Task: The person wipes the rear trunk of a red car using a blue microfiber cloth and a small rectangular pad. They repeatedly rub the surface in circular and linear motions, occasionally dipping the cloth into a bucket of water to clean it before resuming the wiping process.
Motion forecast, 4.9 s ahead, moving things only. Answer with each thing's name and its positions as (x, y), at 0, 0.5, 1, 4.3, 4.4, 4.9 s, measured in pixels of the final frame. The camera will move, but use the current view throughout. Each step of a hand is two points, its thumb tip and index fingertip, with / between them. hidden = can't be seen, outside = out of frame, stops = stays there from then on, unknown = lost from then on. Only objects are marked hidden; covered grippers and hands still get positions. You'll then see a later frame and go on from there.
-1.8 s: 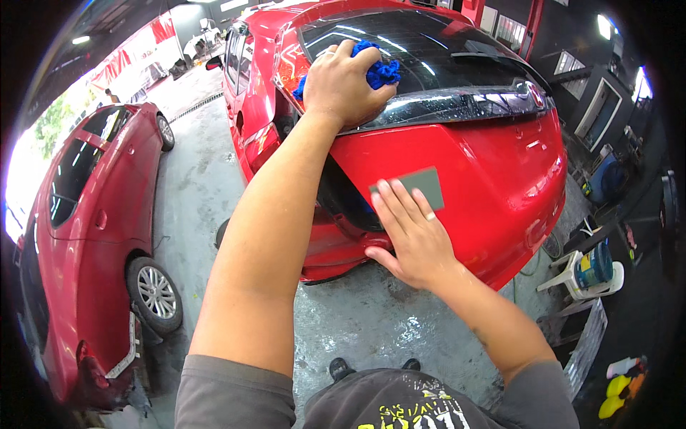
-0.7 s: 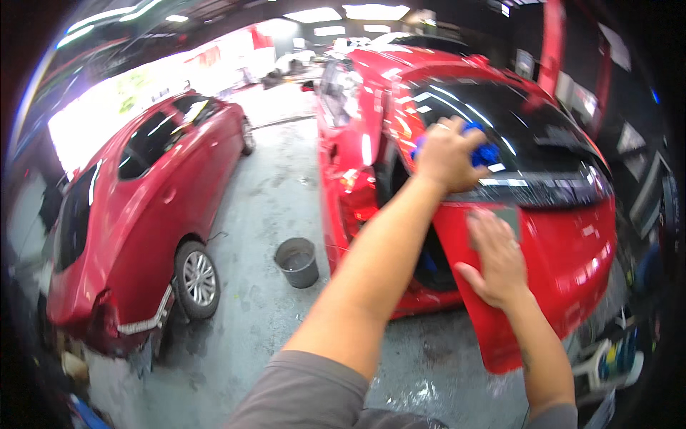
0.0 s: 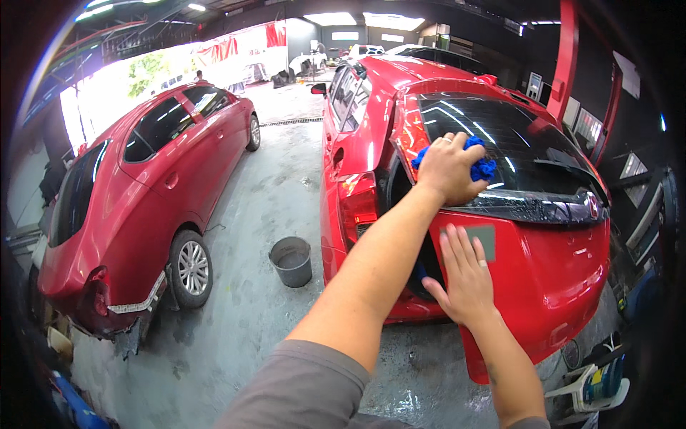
blue microfiber cloth: (472, 162) (473, 160) (469, 158) (456, 139) (457, 142) (473, 162)
grey rectangular sanding pad: (472, 243) (463, 231) (466, 275) (528, 330) (530, 330) (503, 329)
left hand: (481, 181)/(476, 157) (484, 178)/(478, 157) (476, 175)/(471, 153) (470, 160)/(460, 136) (469, 161)/(459, 137) (488, 190)/(480, 161)
right hand: (429, 290)/(449, 243) (414, 278)/(436, 233) (415, 323)/(441, 278) (497, 333)/(530, 316) (498, 333)/(530, 315) (462, 346)/(494, 316)

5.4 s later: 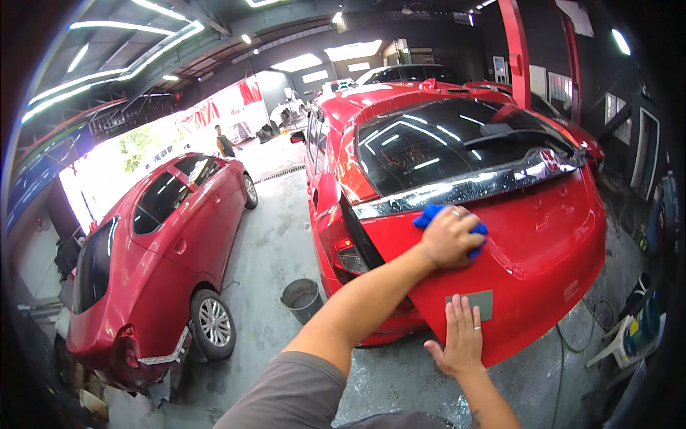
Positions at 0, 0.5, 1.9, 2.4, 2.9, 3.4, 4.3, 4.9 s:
blue microfiber cloth: (448, 225) (494, 243) (522, 251) (526, 249) (534, 232) (530, 235) (544, 242) (555, 232)
grey rectangular sanding pad: (472, 307) (481, 311) (515, 316) (567, 279) (521, 296) (530, 289) (521, 320) (593, 240)
left hand: (472, 250)/(478, 241) (518, 273)/(516, 261) (544, 274)/(544, 262) (548, 270)/(549, 249) (550, 245)/(541, 238) (538, 245)/(533, 240) (558, 258)/(552, 249) (573, 244)/(567, 237)
right hand: (426, 343)/(451, 303) (432, 340)/(459, 304) (474, 343)/(498, 312) (546, 285)/(561, 265) (486, 334)/(507, 294) (504, 321)/(520, 285) (494, 345)/(514, 311) (584, 245)/(592, 231)

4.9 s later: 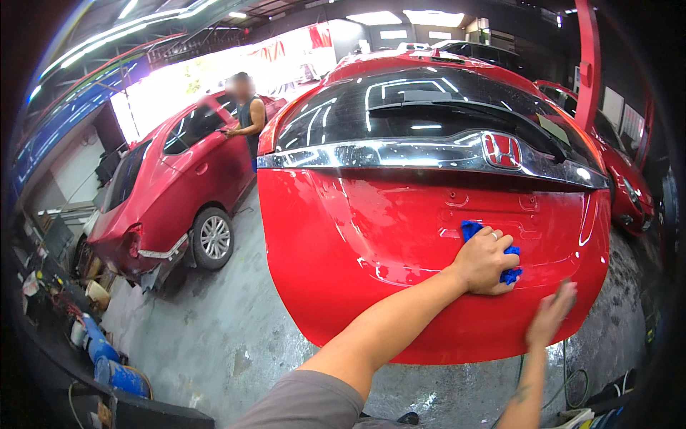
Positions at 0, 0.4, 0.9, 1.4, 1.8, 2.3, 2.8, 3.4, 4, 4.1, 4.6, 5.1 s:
blue microfiber cloth: (491, 250) (499, 251) (491, 252) (505, 254) (504, 253) (512, 255) (564, 251) (567, 253) (565, 253) (564, 251) (564, 244) (568, 238)
grey rectangular sanding pad: (565, 294) (544, 303) (563, 301) (557, 332) (512, 350) (543, 340) (563, 333) (591, 292) (594, 280) (558, 309) (549, 313) (580, 282)
left hand: (513, 280)/(508, 266) (515, 281)/(512, 263) (501, 273)/(502, 257) (516, 276)/(518, 258) (516, 278)/(517, 259) (524, 281)/(523, 266) (569, 273)/(566, 260) (569, 270)/(572, 256) (567, 270)/(572, 256) (566, 266)/(571, 254) (569, 263)/(577, 253) (580, 249)/(587, 234)
right hand: (549, 294)/(570, 282) (509, 312)/(542, 287) (532, 297)/(559, 285) (543, 315)/(563, 319) (485, 336)/(520, 341) (533, 323)/(552, 330) (544, 320)/(564, 322) (574, 296)/(595, 284) (574, 275)/(592, 264) (526, 329)/(552, 300) (524, 322)/(552, 298) (554, 285)/(578, 268)

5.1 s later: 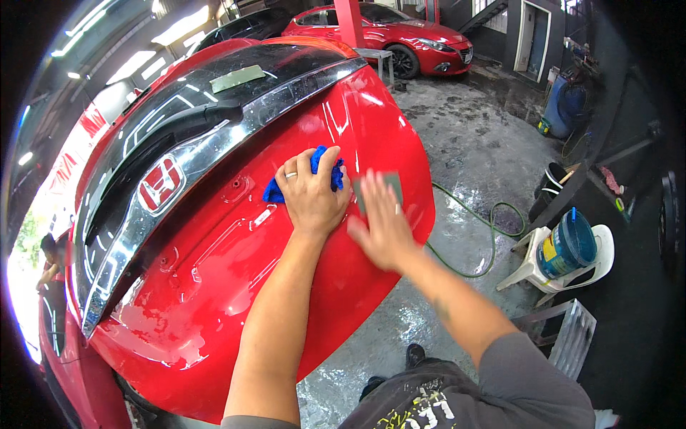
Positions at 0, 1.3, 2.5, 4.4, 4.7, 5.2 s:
blue microfiber cloth: (313, 174) (346, 295) (404, 337) (565, 185) (498, 184) (421, 143)
grey rectangular sanding pad: (381, 192) (446, 211) (579, 244) (571, 267) (580, 256) (467, 200)
left hand: (343, 168)/(336, 148) (362, 295)/(367, 277) (408, 326)/(386, 324) (564, 176)/(557, 171) (491, 177)/(492, 173) (431, 123)/(411, 116)
right hand: (348, 223)/(366, 180) (446, 219)/(442, 213) (584, 237)/(585, 236) (570, 260)/(569, 259) (584, 247)/(584, 246) (472, 184)/(457, 182)

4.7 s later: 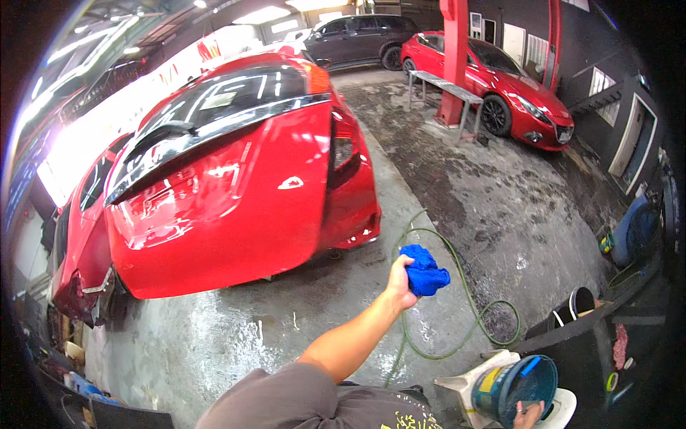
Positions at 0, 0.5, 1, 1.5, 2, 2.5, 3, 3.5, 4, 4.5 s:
blue microfiber cloth: (423, 270) (296, 187) (220, 182) (234, 172) stops
grey rectangular sanding pad: (527, 408) (367, 265) (271, 208) (273, 175) (289, 121) (276, 145) (300, 128) (303, 120) (303, 123) (326, 112)
left hand: (413, 258)/(428, 256) (304, 171)/(302, 160) (224, 195)/(224, 172) (235, 187)/(236, 162) (243, 178)/(241, 157) (239, 186)/(239, 162) stops
right hand: (537, 402)/(542, 400) (375, 252)/(372, 244) (259, 237)/(260, 211) (257, 205)/(262, 177) (268, 142)/(280, 119) (255, 167)/(267, 141) (277, 138)/(296, 121) (283, 126)/(302, 111) (280, 132)/(297, 115) (306, 117)/(327, 107)

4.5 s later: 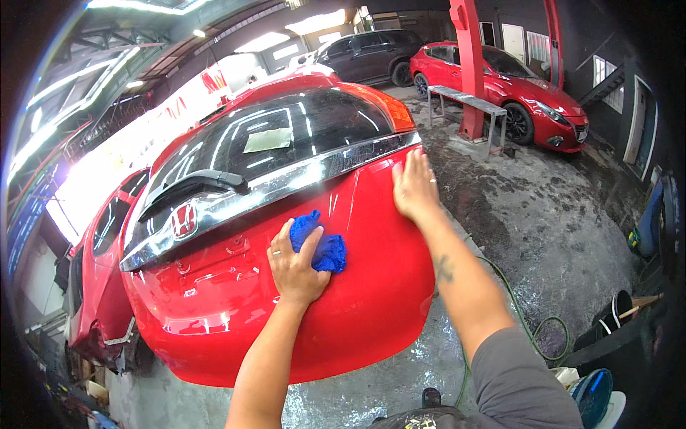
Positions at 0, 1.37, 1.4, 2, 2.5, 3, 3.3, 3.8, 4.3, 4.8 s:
grey rectangular sanding pad: (417, 159) (397, 173) (412, 161) (397, 173) (429, 170) (429, 156) (407, 245) (406, 231) (386, 203) (376, 181)
right hand: (395, 166)/(414, 151) (382, 184)/(392, 165) (392, 174)/(403, 158) (378, 194)/(388, 169) (417, 191)/(422, 165) (417, 172)/(421, 151) (400, 277)/(397, 244) (397, 270)/(396, 236) (370, 236)/(374, 202) (359, 209)/(367, 176)

